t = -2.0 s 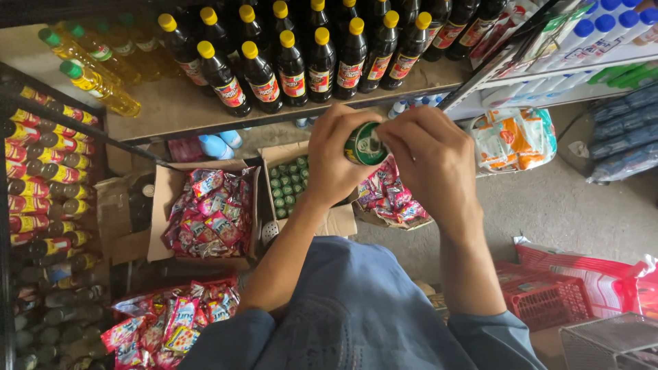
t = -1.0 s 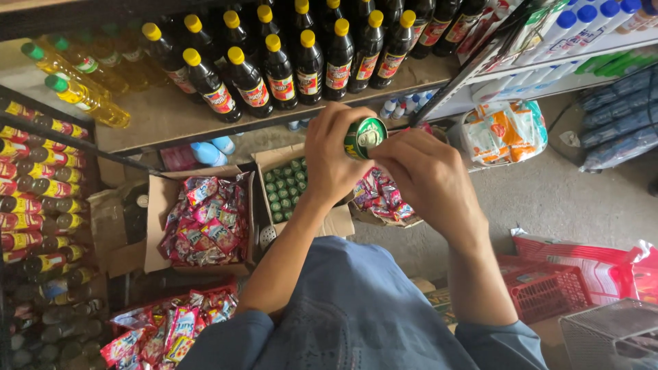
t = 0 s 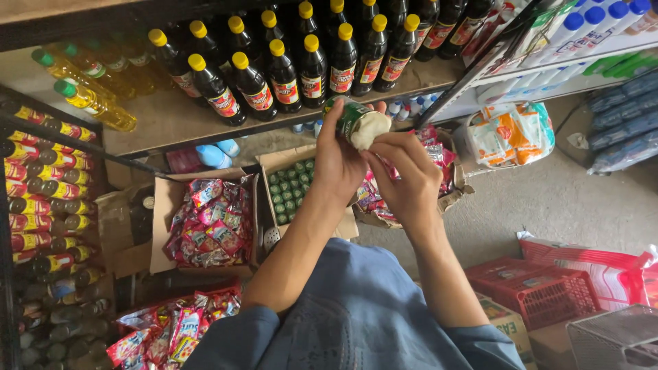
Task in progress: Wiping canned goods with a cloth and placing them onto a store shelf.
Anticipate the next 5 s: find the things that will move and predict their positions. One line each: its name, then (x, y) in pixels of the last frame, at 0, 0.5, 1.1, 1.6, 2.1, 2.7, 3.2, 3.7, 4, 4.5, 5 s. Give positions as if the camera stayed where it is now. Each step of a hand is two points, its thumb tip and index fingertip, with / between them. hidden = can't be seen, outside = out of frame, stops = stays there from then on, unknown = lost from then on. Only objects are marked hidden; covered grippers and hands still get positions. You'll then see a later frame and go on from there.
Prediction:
green sardine can: (353, 119) (357, 130) (357, 137) (356, 127) (354, 129) (347, 123) (353, 121) (349, 119) (350, 118) (344, 119) (358, 117)
small white cloth: (370, 129) (384, 131) (372, 146) (364, 156) (376, 133) (363, 144) (360, 146) (355, 144) (353, 146) (377, 123) (358, 143)
left hand: (346, 100)/(364, 107) (352, 104)/(375, 114) (342, 109)/(365, 120) (342, 105)/(368, 117) (340, 106)/(359, 116) (334, 97)/(359, 109) (339, 94)/(358, 109) (334, 95)/(363, 107) (335, 93)/(364, 106) (332, 91)/(351, 100) (341, 93)/(367, 105)
right hand: (364, 148)/(370, 146) (386, 142)/(375, 140) (370, 141)/(366, 146) (371, 145)/(365, 152) (376, 127)/(369, 141) (365, 140)/(358, 158) (366, 138)/(362, 157) (366, 136)/(356, 156) (365, 136)/(354, 156) (379, 122)/(370, 143) (362, 136)/(357, 161)

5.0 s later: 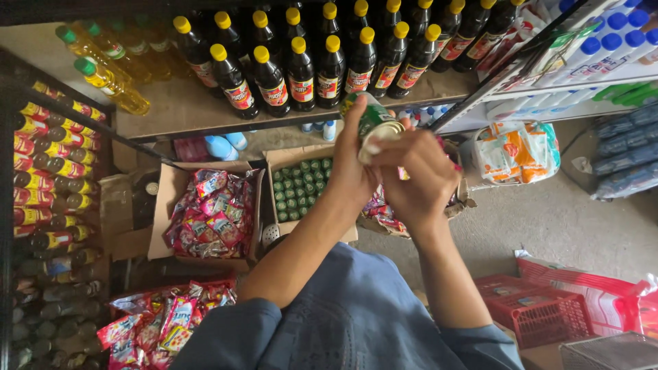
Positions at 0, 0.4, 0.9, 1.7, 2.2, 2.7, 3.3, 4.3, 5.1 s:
green sardine can: (370, 120) (351, 122) (312, 140) (301, 186) (302, 196) (303, 190) (303, 189) hidden hidden
small white cloth: (372, 145) (358, 152) (359, 170) (309, 204) (305, 218) (303, 209) hidden (307, 159) hidden
left hand: (357, 96)/(380, 110) (345, 104)/(366, 117) (316, 123)/(305, 122) (304, 194)/(302, 177) (301, 204)/(304, 194) (299, 200)/(302, 188) (297, 205)/(304, 188) (304, 149)/(302, 138) outside
right hand: (377, 138)/(370, 163) (363, 147)/(359, 167) (360, 173)/(362, 157) (311, 191)/(307, 196) (303, 207)/(305, 207) (302, 200)/(305, 196) (301, 202)/(306, 194) (312, 146)/(305, 150) outside/(294, 6)

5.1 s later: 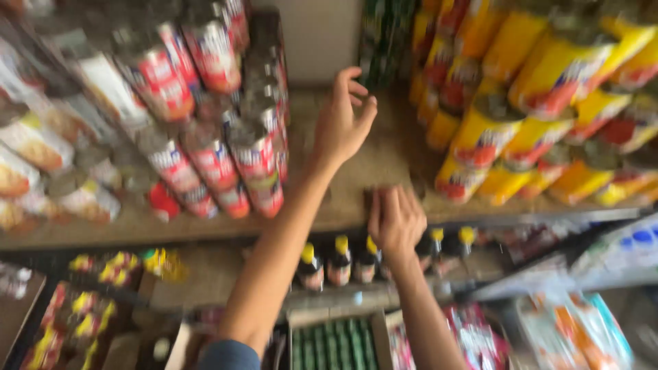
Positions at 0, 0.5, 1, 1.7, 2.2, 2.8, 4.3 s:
green sardine can: hidden outside outside (409, 368) outside outside outside
left hand: (371, 99)/(359, 73) outside outside outside/(395, 321) outside/(371, 366) outside outside
right hand: (380, 191)/(380, 201) (392, 187)/(383, 187) (372, 214)/(367, 210) outside/(449, 355) outside outside outside

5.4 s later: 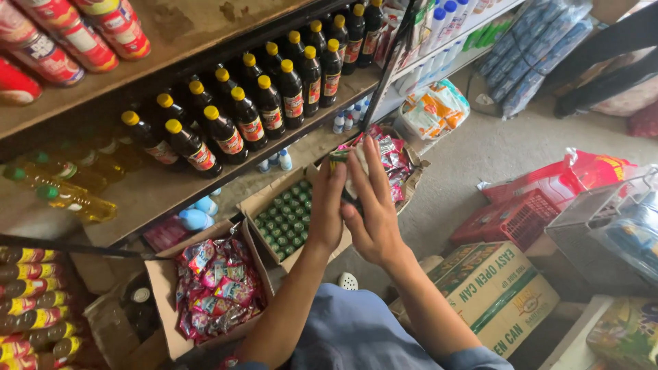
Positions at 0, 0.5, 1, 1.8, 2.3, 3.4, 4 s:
small white cloth: (356, 175) (341, 178) (322, 196) (346, 188) (371, 197) (372, 203) (357, 189)
green sardine can: (341, 173) (333, 180) (308, 176) (335, 188) (367, 178) (360, 174) (345, 184)
left hand: (343, 164)/(349, 148) (329, 160)/(341, 146) (303, 171)/(309, 153) (330, 174)/(338, 160) (361, 171)/(372, 158) (359, 167)/(362, 154) (342, 177)/(343, 163)
right hand: (344, 210)/(347, 158) (331, 224)/(330, 170) (315, 247)/(311, 196) (334, 234)/(336, 182) (355, 236)/(365, 187) (358, 244)/(360, 199) (345, 226)/(347, 178)

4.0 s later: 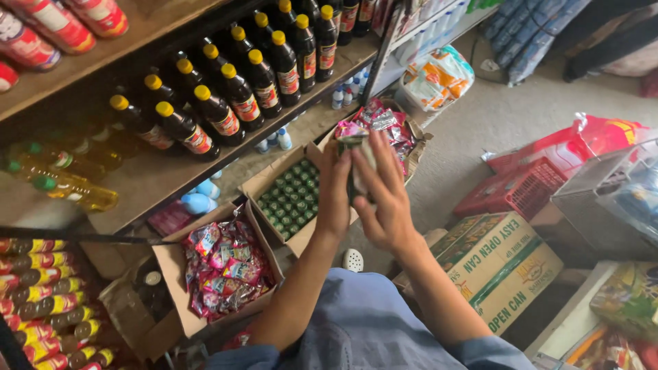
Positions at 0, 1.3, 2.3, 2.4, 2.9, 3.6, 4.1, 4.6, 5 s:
small white cloth: (365, 164) (323, 159) (332, 128) (323, 142) (329, 153) (338, 152) (335, 136) (333, 131) (326, 145)
green sardine can: (352, 159) (316, 138) (319, 147) (310, 143) (319, 143) (331, 133) (323, 139) (323, 151) (313, 138)
left hand: (347, 152)/(348, 137) (303, 134)/(316, 128) (312, 134)/(323, 122) (304, 128)/(320, 115) (316, 134)/(319, 119) (320, 133)/(331, 118) (316, 134)/(322, 124) (316, 130)/(332, 126) (311, 134)/(317, 123)
right hand: (353, 203)/(353, 153) (324, 200)/(310, 155) (326, 182)/(316, 129) (320, 191)/(310, 137) (327, 200)/(319, 150) (337, 196)/(325, 147) (330, 189)/(322, 136) (329, 181)/(319, 129) (325, 188)/(314, 138)

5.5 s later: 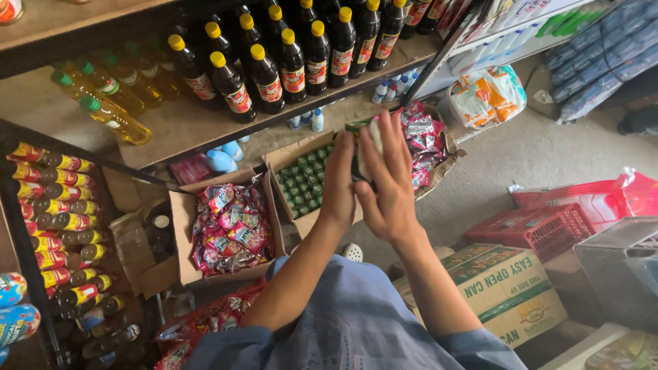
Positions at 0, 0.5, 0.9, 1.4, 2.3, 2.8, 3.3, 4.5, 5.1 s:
small white cloth: (372, 144) (375, 134) (372, 142) (402, 165) (381, 192) (443, 203) (510, 220) (421, 207) (432, 205)
green sardine can: (359, 146) (357, 148) (356, 145) (369, 161) (384, 176) (420, 199) (478, 218) (410, 202) (413, 190)
left hand: (353, 132)/(368, 127) (359, 139)/(374, 125) (362, 129)/(368, 123) (398, 185)/(366, 135) (396, 190)/(397, 157) (429, 206)/(439, 179) (482, 235)/(507, 206) (422, 207)/(425, 183) (425, 198)/(427, 170)
right hand: (358, 190)/(360, 136) (358, 188)/(359, 131) (360, 187)/(360, 136) (394, 165)/(396, 153) (385, 186)/(379, 193) (439, 200)/(438, 198) (506, 225)/(509, 219) (424, 206)/(417, 211) (435, 196)/(431, 198)

